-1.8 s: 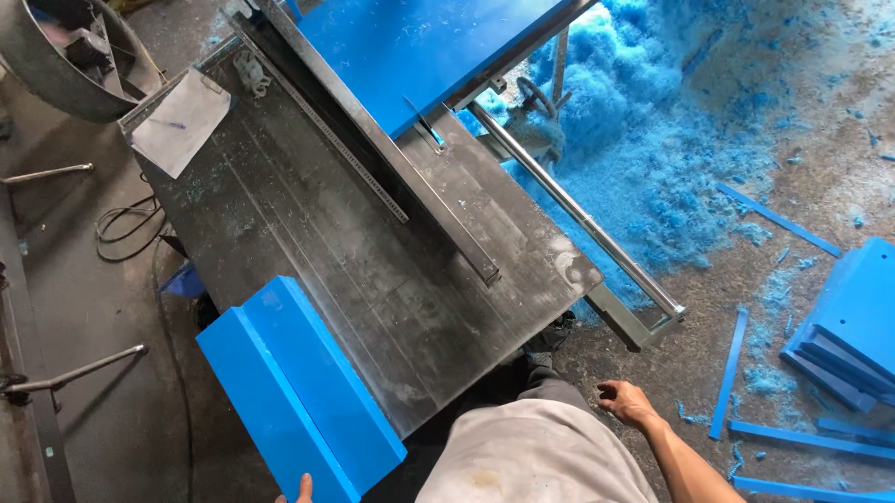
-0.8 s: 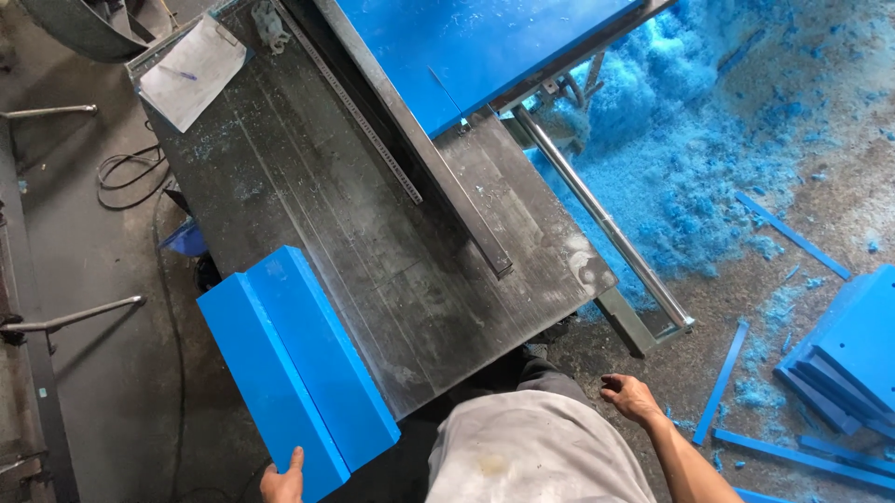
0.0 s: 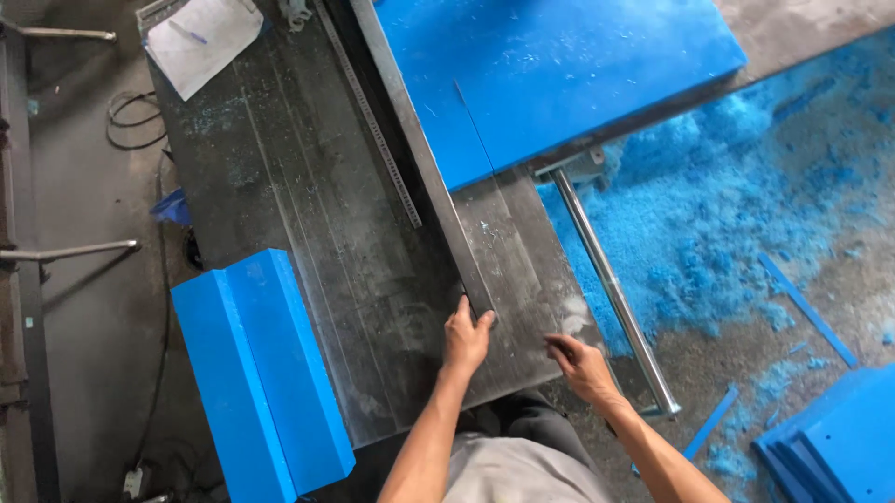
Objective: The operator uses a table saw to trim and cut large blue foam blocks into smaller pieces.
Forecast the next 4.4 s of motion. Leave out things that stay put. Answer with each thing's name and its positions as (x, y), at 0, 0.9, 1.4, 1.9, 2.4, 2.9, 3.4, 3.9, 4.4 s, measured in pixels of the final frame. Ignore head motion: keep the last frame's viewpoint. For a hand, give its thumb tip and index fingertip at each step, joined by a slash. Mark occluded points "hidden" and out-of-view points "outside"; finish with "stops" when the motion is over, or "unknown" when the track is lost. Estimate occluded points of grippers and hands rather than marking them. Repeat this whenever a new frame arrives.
blue foam strip: hidden (438, 113) (448, 140) (461, 171) (479, 215) (511, 302) (600, 432) (299, 386) (267, 367)
left hand: (487, 312)/(461, 296) (494, 325)/(479, 314) (493, 321)/(475, 303) (491, 321)/(470, 297) (485, 312)/(456, 290) (477, 308)/(438, 289) (244, 387)/(211, 388) (249, 384)/(259, 381) (243, 389)/(253, 382)
right hand: (550, 347)/(545, 336) (459, 178)/(446, 157) (473, 203)/(458, 181) (481, 234)/(466, 211) (498, 291)/(484, 264) (494, 354)/(523, 307) outside/(651, 466) (322, 424)/(347, 366) (290, 409)/(315, 343)

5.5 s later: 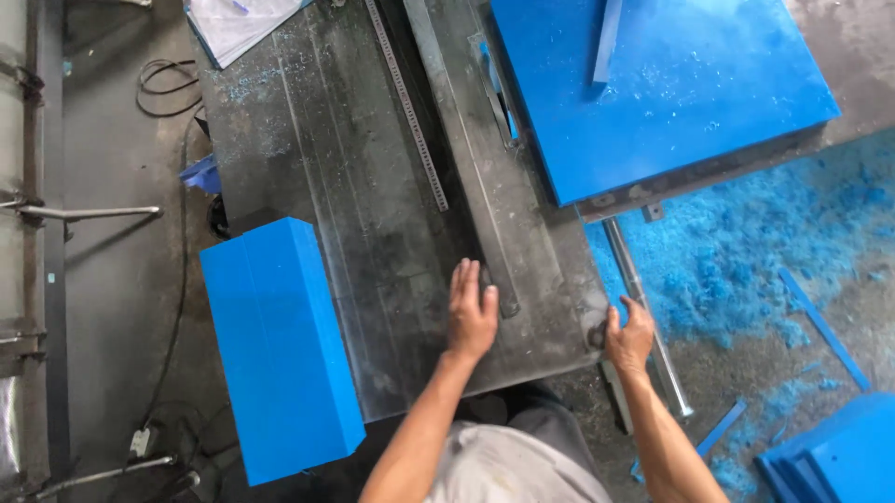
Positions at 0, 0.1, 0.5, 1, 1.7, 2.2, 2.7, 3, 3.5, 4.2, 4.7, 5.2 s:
left hand: (486, 287)/(471, 262) (517, 276)/(496, 250) (522, 259)/(491, 236) (530, 256)/(520, 250) (538, 266)/(530, 281) stops

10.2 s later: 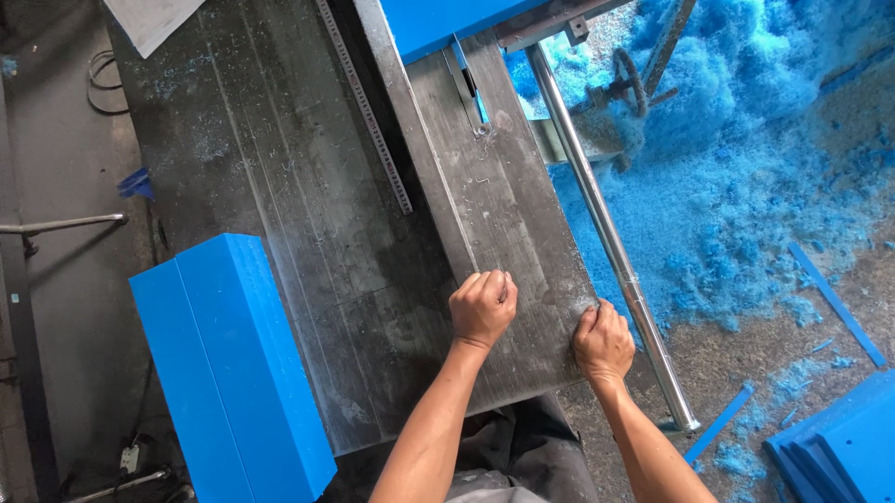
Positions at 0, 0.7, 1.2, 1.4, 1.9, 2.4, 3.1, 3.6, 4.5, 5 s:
blue foam strip: hidden hidden hidden hidden hidden (437, 78) (446, 110) (459, 147) (505, 306) (542, 394)
left hand: (506, 274)/(498, 292) (508, 275)/(499, 293) (508, 274)/(498, 293) (509, 274)/(498, 294) (513, 273)/(497, 296) (508, 279)/(494, 300) (504, 283)/(491, 302) (498, 280)/(487, 299) (401, 368)/(411, 368) (205, 406)/(181, 407)
right hand: (591, 310)/(601, 301) (591, 309)/(601, 301) (591, 310)/(601, 301) (591, 311)/(600, 301) (593, 311)/(601, 300) (507, 231)/(492, 215) (468, 185)/(453, 157) (481, 222)/(464, 196) (492, 365)/(513, 323) (535, 420)/(588, 358)

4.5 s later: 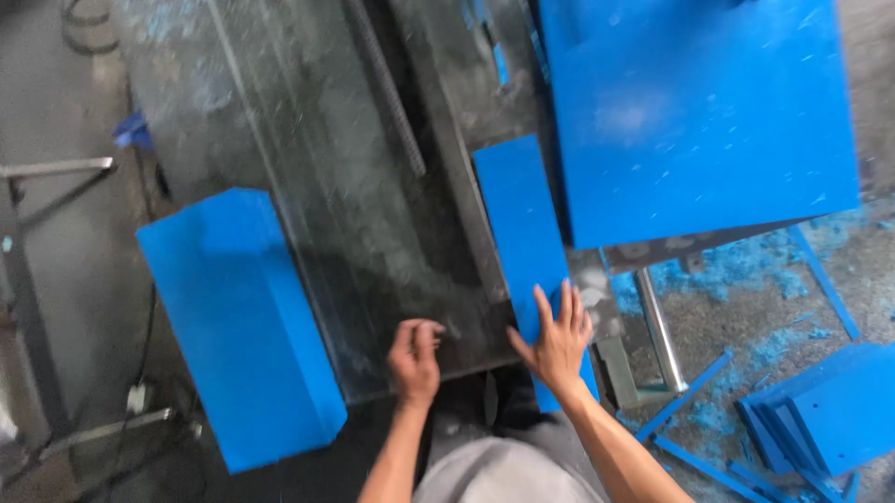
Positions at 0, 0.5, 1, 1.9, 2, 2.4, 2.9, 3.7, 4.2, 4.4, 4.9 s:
blue foam strip: (534, 268) (565, 359) (265, 366) (197, 342) (192, 336) (190, 330) (196, 330) (207, 339) stops
left hand: (424, 325)/(432, 325) (213, 354)/(187, 355) (216, 327)/(220, 306) (204, 322)/(206, 294) (199, 317)/(200, 288) (204, 331)/(221, 306) (223, 368)/(242, 344) (270, 367)/(223, 364) (273, 380)/(222, 377) (273, 379)/(227, 374) (266, 384)/(233, 379)
right hand: (511, 326)/(537, 285) (554, 379)/(611, 323) (294, 380)/(321, 322) (249, 393)/(257, 341) (261, 410)/(270, 359) (261, 418)/(270, 367) (269, 412)/(275, 369) (571, 308)/(586, 292) (596, 267)/(613, 258) stops

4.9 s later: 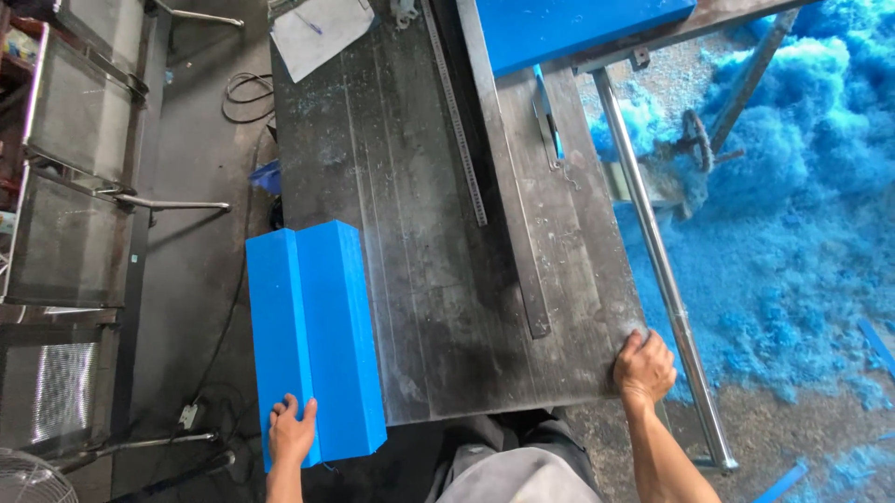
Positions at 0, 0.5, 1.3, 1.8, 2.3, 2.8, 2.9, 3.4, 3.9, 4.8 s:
left hand: (315, 399)/(289, 391) (314, 397)/(284, 388) (317, 397)/(284, 388) (317, 400)/(281, 393) (317, 399)/(281, 392) (317, 399)/(282, 393) (317, 399)/(282, 393) (318, 399)/(282, 395) (315, 396)/(281, 393) (253, 381)/(246, 396)

